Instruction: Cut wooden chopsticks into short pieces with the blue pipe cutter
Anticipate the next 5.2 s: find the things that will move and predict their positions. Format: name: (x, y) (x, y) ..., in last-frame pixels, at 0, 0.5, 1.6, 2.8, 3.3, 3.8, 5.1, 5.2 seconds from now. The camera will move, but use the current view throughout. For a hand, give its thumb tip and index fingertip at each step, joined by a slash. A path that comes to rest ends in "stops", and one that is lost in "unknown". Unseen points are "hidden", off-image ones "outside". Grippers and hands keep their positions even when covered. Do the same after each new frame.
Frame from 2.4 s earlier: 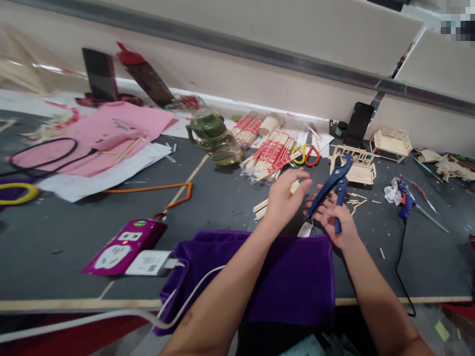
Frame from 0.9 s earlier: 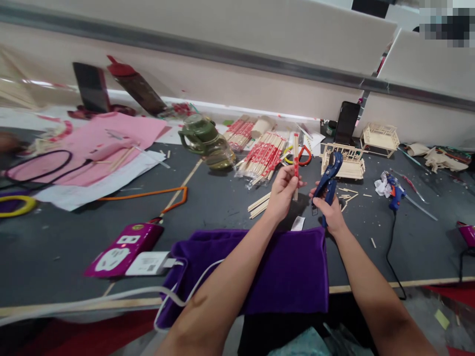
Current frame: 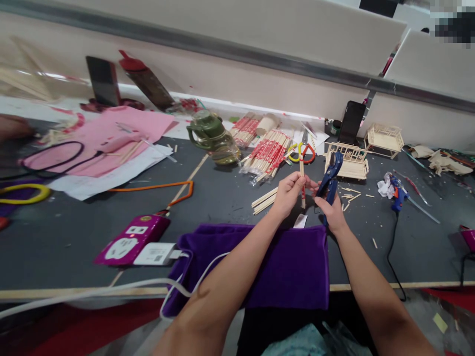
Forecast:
blue pipe cutter: (331, 179) (348, 178) (386, 187) (351, 181) (329, 180) (321, 182) stops
clear and red chopstick wrapper: (303, 191) (307, 200) (256, 168) (214, 184) stops
long wooden chopstick: (302, 182) (319, 182) (338, 189) (312, 181) (283, 184) (281, 181) (269, 187) (269, 187)
wooden chopstick: hidden hidden hidden hidden (283, 187) (280, 185) (268, 186) (268, 169)
short wooden stick: hidden hidden hidden hidden hidden hidden (266, 190) (268, 174)
left hand: (308, 177)/(310, 184) (319, 193)/(316, 199) (261, 160)/(262, 171) (302, 191)/(301, 198) (278, 189)/(276, 189) (274, 188)/(274, 190) (275, 174)/(273, 178) (273, 169)/(270, 170)
right hand: (314, 197)/(319, 185) (329, 190)/(335, 183) (365, 178)/(368, 182) (328, 187)/(335, 184) (316, 197)/(321, 190) (312, 200)/(316, 190) stops

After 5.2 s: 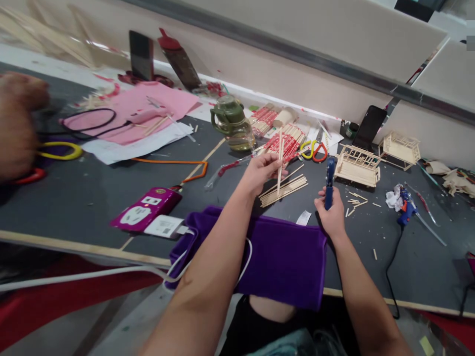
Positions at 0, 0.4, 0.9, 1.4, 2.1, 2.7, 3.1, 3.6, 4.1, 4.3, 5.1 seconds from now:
blue pipe cutter: (330, 183) (330, 183) (331, 183) (341, 185) (349, 181) (342, 182) (342, 181) (342, 181) (332, 185) (323, 187) (319, 188)
wooden chopstick: (281, 163) (302, 178) (298, 182) (303, 192) (300, 172) (310, 163) (309, 168) (313, 169) (311, 173) (312, 178) (306, 181)
short wooden stick: (280, 168) (304, 187) (300, 179) (290, 209) (300, 175) (308, 171) (307, 176) (311, 177) (307, 177) (305, 182) (301, 183)
left hand: (285, 163)/(283, 164) (308, 175)/(301, 172) (307, 173)/(306, 179) (317, 200)/(315, 196) (309, 171)/(309, 174) (313, 173)/(316, 180) (312, 170)/(314, 176) (316, 178)/(315, 187) (314, 180)/(303, 189) (314, 184)/(304, 193) (309, 187)/(298, 194)
right hand: (317, 200)/(323, 190) (310, 201)/(316, 196) (312, 204)/(318, 195) (321, 199)/(329, 189) (327, 194)/(335, 187) (324, 196)/(330, 188) (324, 196)/(330, 189) (324, 196)/(330, 189) (330, 204)/(332, 186) (329, 207)/(328, 186) (328, 208)/(330, 185)

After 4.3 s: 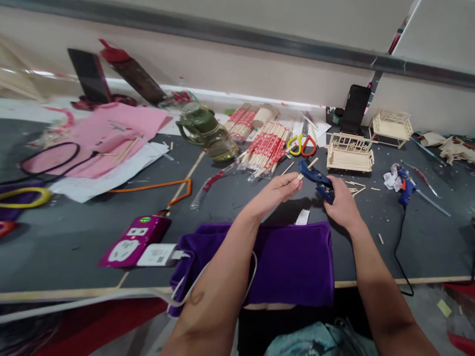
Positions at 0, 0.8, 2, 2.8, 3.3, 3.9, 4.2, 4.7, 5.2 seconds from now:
right hand: (327, 200)/(322, 179) (326, 201)/(323, 177) (322, 203)/(317, 187) (328, 198)/(326, 173) (326, 199)/(325, 175) (310, 202)/(314, 200) (311, 201)/(314, 201) stops

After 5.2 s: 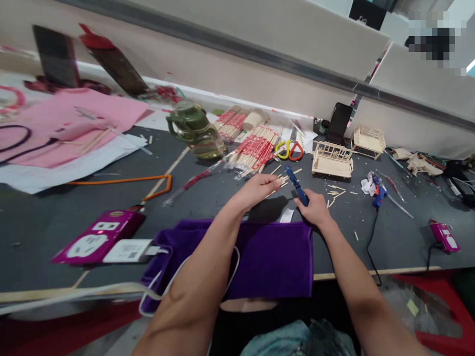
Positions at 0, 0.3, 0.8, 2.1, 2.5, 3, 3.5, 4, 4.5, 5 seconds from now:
blue pipe cutter: (297, 186) (296, 185) (309, 176) (316, 178) (312, 180) stops
wooden chopstick: (284, 181) (282, 181) (267, 172) hidden hidden hidden hidden hidden hidden hidden
short wooden stick: (279, 184) (278, 184) (262, 176) hidden hidden hidden hidden hidden hidden hidden
bunch of cut wooden sticks: (269, 193) (269, 193) (269, 193) (267, 191) (269, 191) (270, 189) (266, 175) (266, 174) (269, 175) (273, 177)
left hand: (285, 183)/(276, 192) (285, 182)/(276, 192) (268, 178)/(266, 185) (269, 193)/(266, 191) (270, 196)/(268, 191) (269, 194)/(268, 190) (268, 179)/(269, 181) (274, 171)/(270, 166) (279, 174)/(276, 172) (284, 175)/(281, 176)
right hand: (296, 200)/(298, 200) (294, 199)/(298, 200) (300, 190)/(302, 192) (302, 192)/(304, 186) stops

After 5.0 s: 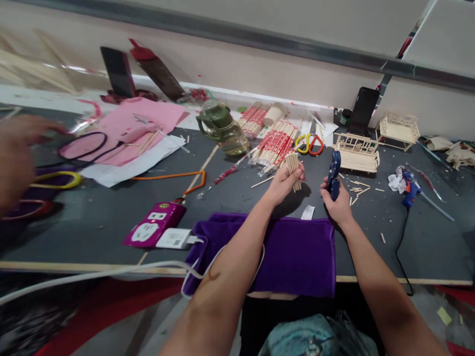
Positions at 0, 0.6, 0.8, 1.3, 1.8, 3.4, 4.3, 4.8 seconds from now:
blue pipe cutter: (334, 175) (338, 173) (338, 173) (336, 173) (330, 177) (332, 174) (329, 175) (322, 177)

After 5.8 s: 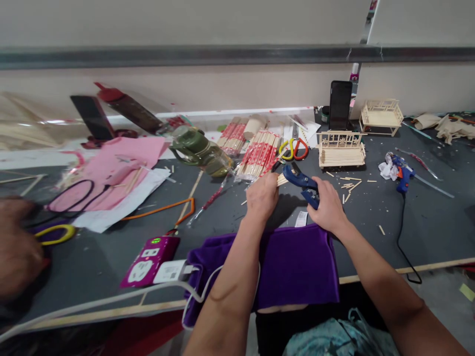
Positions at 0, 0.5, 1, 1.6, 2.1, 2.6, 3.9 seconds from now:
blue pipe cutter: (301, 184) (317, 178) (322, 174) (304, 183) (301, 183) (303, 186) (320, 175)
left hand: (275, 183)/(277, 181) (293, 179)/(292, 190) (292, 181)/(285, 193) (275, 182)/(277, 184) (272, 181)/(275, 184) (272, 184)/(275, 186) (278, 171)/(280, 179)
right hand: (311, 204)/(310, 179) (310, 198)/(311, 184) (321, 192)/(320, 173) (310, 206)/(312, 176) (311, 205)/(311, 184) (308, 204)/(311, 201) (309, 195)/(310, 187)

